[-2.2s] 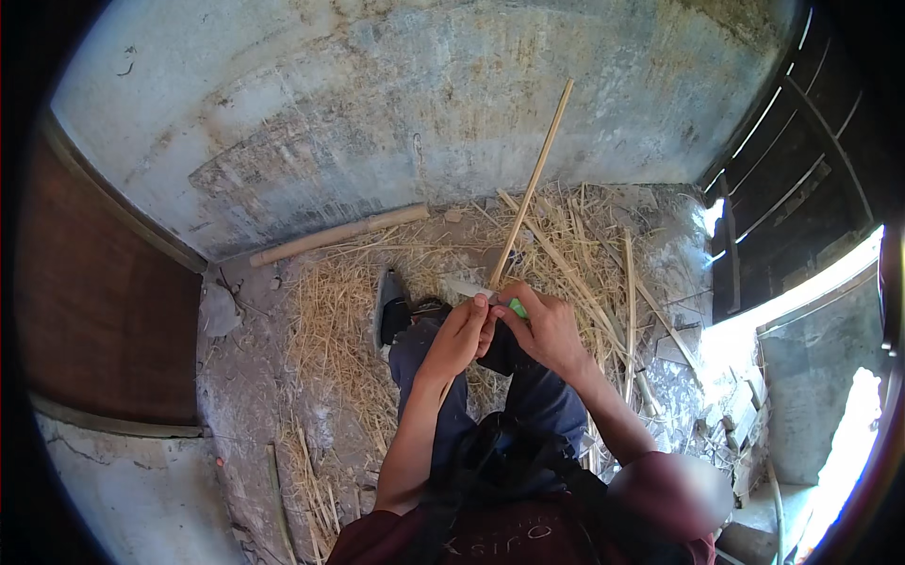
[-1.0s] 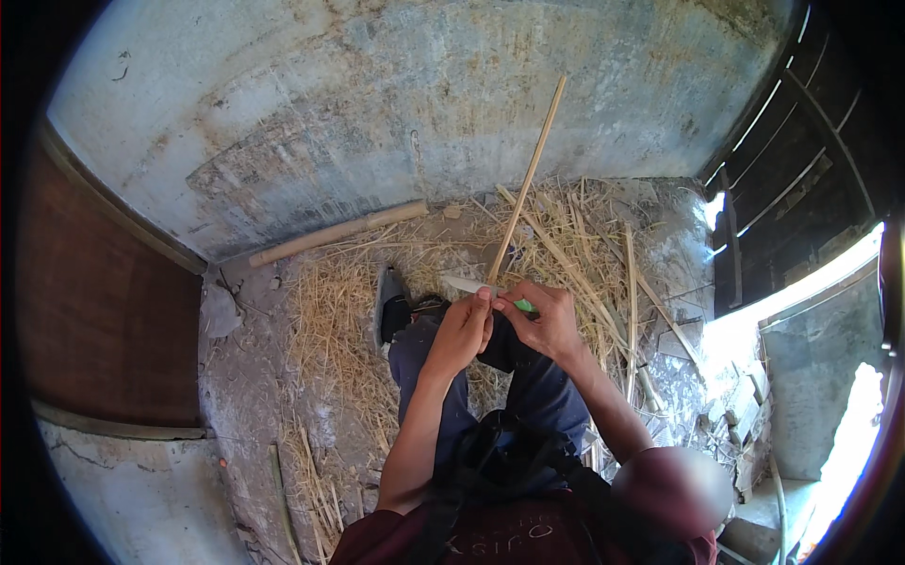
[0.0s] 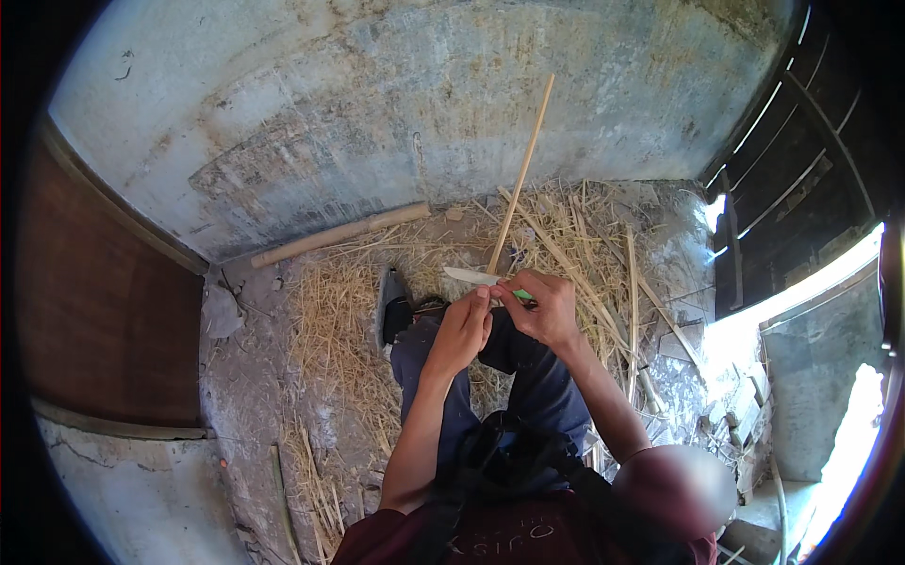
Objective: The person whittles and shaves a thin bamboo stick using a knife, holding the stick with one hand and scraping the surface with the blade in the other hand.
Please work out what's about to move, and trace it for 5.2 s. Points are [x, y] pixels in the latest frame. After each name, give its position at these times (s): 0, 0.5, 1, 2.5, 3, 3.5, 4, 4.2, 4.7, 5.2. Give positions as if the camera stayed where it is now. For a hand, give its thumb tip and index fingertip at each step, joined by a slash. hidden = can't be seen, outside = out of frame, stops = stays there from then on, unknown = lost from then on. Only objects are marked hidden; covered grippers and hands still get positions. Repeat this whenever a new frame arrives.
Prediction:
thin bamboo stick: [499, 246] [502, 254] [499, 249] [461, 305] [444, 351] stops
knife with green handle: [495, 282] [512, 242] [497, 286] [470, 315] [449, 377] [464, 322] [450, 375] [448, 380] [449, 378] [460, 330]
left hand: [481, 285]/[492, 315] [485, 293]/[487, 323] [482, 303]/[491, 319] [452, 380]/[445, 385] [440, 416]/[431, 420] [444, 416]/[433, 421] [442, 415]/[434, 421] [446, 416]/[436, 422] [451, 417]/[450, 420] [447, 414]/[457, 418]
right hand: [498, 290]/[507, 290] [514, 254]/[523, 258] [498, 292]/[509, 290] [471, 326]/[481, 323] [453, 384]/[465, 379] [467, 326]/[477, 326] [454, 380]/[466, 376] [449, 388]/[463, 383] [453, 384]/[466, 380] [462, 336]/[475, 339]

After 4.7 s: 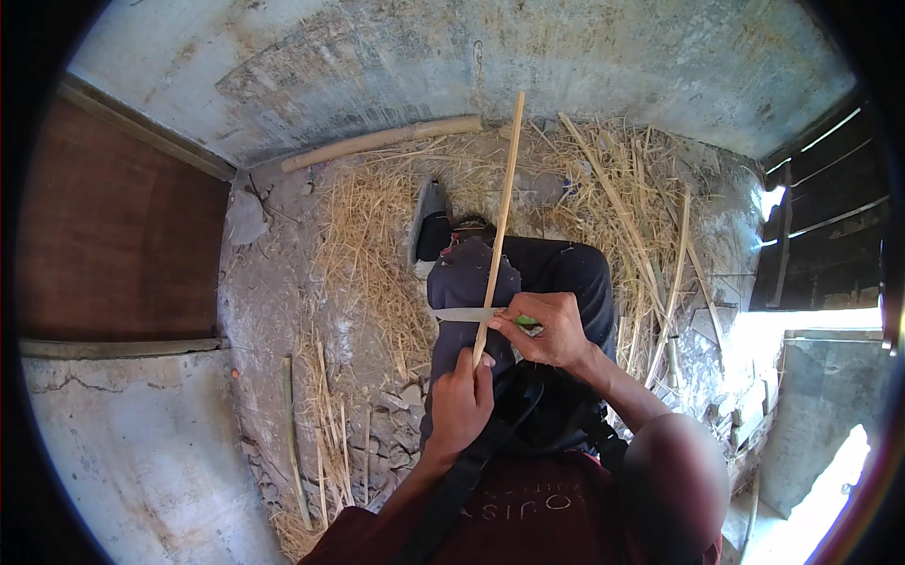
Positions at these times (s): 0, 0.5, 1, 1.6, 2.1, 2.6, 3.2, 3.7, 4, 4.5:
knife with green handle: [492, 316] [513, 262] [501, 282] [493, 289] [495, 255] [489, 253] [491, 223] [489, 219] [487, 213] [494, 218]
left hand: [486, 360]/[483, 362] [483, 357]/[491, 361] [474, 352]/[493, 364] stops
right hand: [496, 325]/[511, 321] [514, 270]/[529, 276] [505, 286]/[518, 285] [494, 295]/[510, 294] [497, 261]/[514, 264] [490, 258]/[506, 258] [494, 228]/[506, 228] [489, 224]/[504, 223] [490, 218]/[506, 217] [506, 227]/[510, 219]

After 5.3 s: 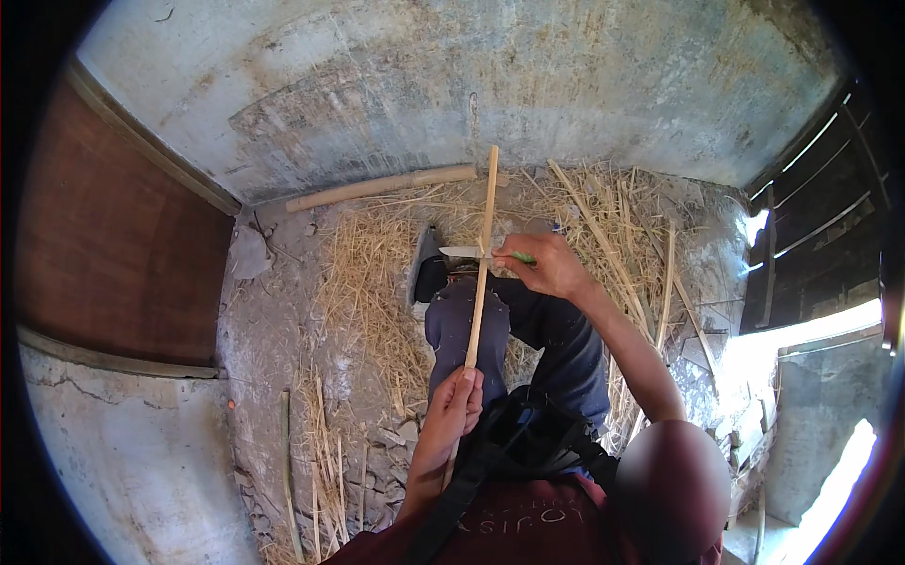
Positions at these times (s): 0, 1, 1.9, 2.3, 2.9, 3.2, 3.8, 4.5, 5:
thin bamboo stick: [478, 311] [484, 312] [482, 320] [482, 320] [485, 309] [486, 314] [485, 316] [473, 311] [496, 299]
knife with green handle: [491, 254] hidden [487, 306] [523, 248] [500, 244] [553, 259] [612, 278] [580, 270] [519, 314]
left hand: [469, 370]/[479, 389] [474, 374]/[486, 388] [481, 376]/[484, 387] [478, 373]/[481, 388] [480, 374]/[481, 383] [479, 382]/[478, 389] [481, 388]/[491, 390] [470, 367]/[481, 374] [484, 357]/[501, 363]
right hand: [501, 264]/[500, 256] [558, 262]/[560, 261] [494, 311]/[504, 307] [514, 257]/[519, 256] [508, 247]/[512, 244] [571, 188]/[576, 188] [603, 281]/[608, 274] [582, 285]/[585, 271] [525, 322]/[533, 313]

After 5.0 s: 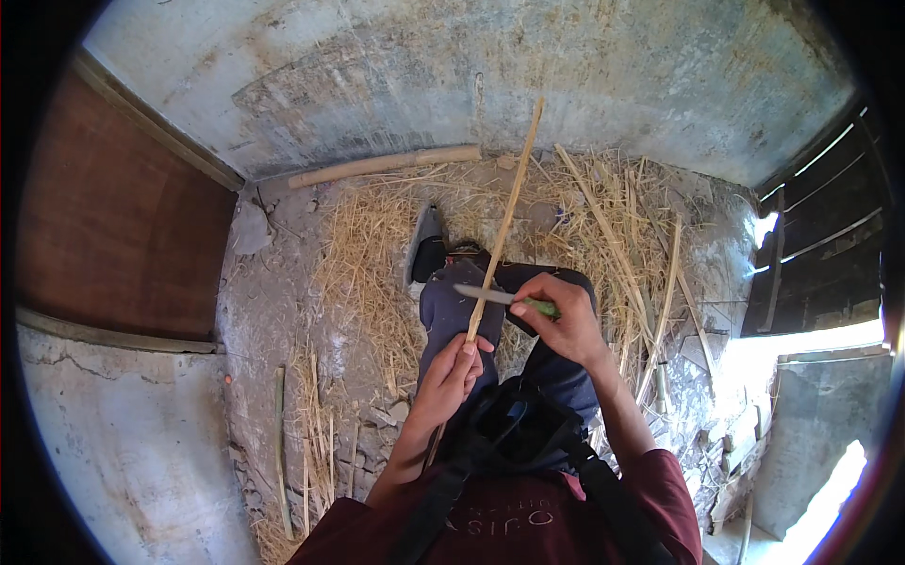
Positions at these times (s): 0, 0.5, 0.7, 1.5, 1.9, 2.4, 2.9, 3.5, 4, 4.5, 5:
thin bamboo stick: [488, 282] [491, 283] [492, 286] [498, 292] [493, 292] [492, 292] [487, 292] [493, 289] [484, 297] [489, 304] [484, 321]
knife with green handle: [511, 299] [484, 318] [490, 320] [514, 317] [516, 311] [509, 313] [499, 316] [499, 327] [489, 331] [493, 318] [487, 337]
left hand: [472, 342]/[490, 349] [474, 342]/[490, 353] [478, 343]/[491, 354] [486, 345]/[492, 356] [479, 342]/[487, 355] [473, 337]/[482, 356] [467, 334]/[478, 359] [477, 340]/[483, 360] [475, 356]/[481, 364] [471, 368]/[480, 379] [465, 359]/[479, 378]
right hand: [517, 309]/[526, 299] [488, 336]/[498, 314] [494, 340]/[502, 302] [515, 328]/[524, 317] [521, 321]/[524, 310] [519, 317]/[517, 306] [511, 321]/[509, 309] [507, 341]/[506, 325] [493, 340]/[498, 329] [492, 329]/[502, 320] [487, 345]/[499, 338]

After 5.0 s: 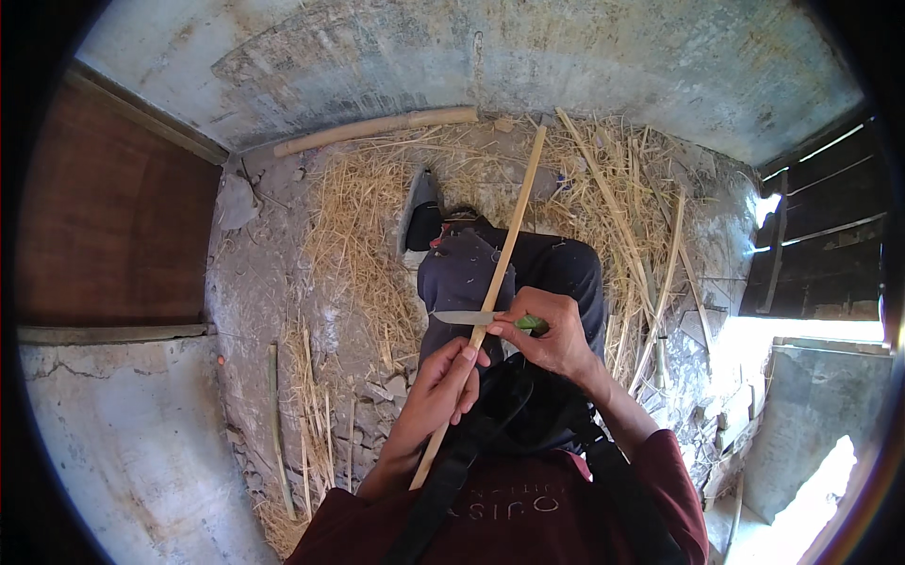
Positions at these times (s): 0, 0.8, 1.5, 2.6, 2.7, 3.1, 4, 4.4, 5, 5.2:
thin bamboo stick: [489, 302] [484, 304] [481, 325] [474, 317] [475, 320] [483, 317] [483, 312] [476, 310] [474, 313] [477, 318]
knife with green handle: [493, 319] [492, 316] [515, 274] [482, 331] [490, 302] [527, 288] [489, 337] [481, 331] [481, 333] [515, 282]
left hand: [469, 345]/[485, 364] [466, 344]/[480, 364] [464, 370]/[477, 389] [457, 359]/[468, 386] [457, 365]/[468, 392] [476, 365]/[481, 389] [468, 355]/[476, 381] [457, 351]/[465, 380] [456, 356]/[465, 384] [459, 366]/[464, 396]
right hand: [493, 328]/[506, 321] [488, 323]/[506, 318] [515, 281]/[530, 281] [483, 334]/[495, 328] [498, 303]/[508, 300] [527, 299]/[533, 292] [495, 353]/[499, 337] [484, 338]/[494, 336] [485, 335]/[493, 329] [513, 298]/[520, 294]

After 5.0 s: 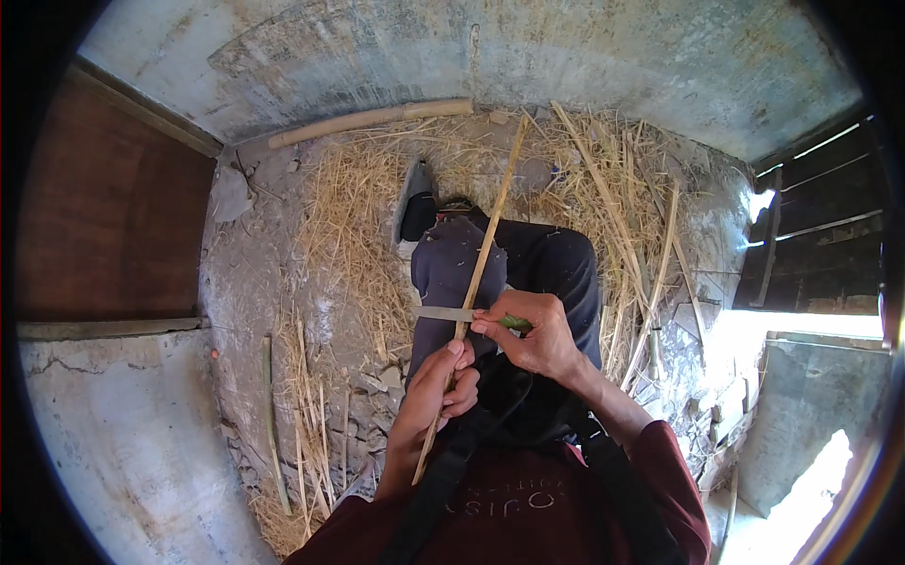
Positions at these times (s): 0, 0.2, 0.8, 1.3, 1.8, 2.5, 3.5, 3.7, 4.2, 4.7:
knife with green handle: [478, 316] [511, 267] [482, 330] [485, 327] [516, 298] [567, 286] [515, 289] [557, 273] [490, 306] [496, 328]
left hand: [453, 340]/[462, 369] [456, 350]/[461, 380] [454, 341]/[462, 374] [448, 340]/[478, 373] [459, 348]/[473, 375] [466, 368]/[474, 390] [458, 361]/[470, 391] stops
right hand: [482, 319]/[490, 313] [509, 282]/[516, 279] [489, 344]/[493, 332] [493, 336]/[495, 324] [526, 319]/[526, 292] [559, 309]/[558, 290] [521, 309]/[513, 303] [521, 312]/[520, 302] [502, 318]/[502, 316] [510, 337]/[509, 325]

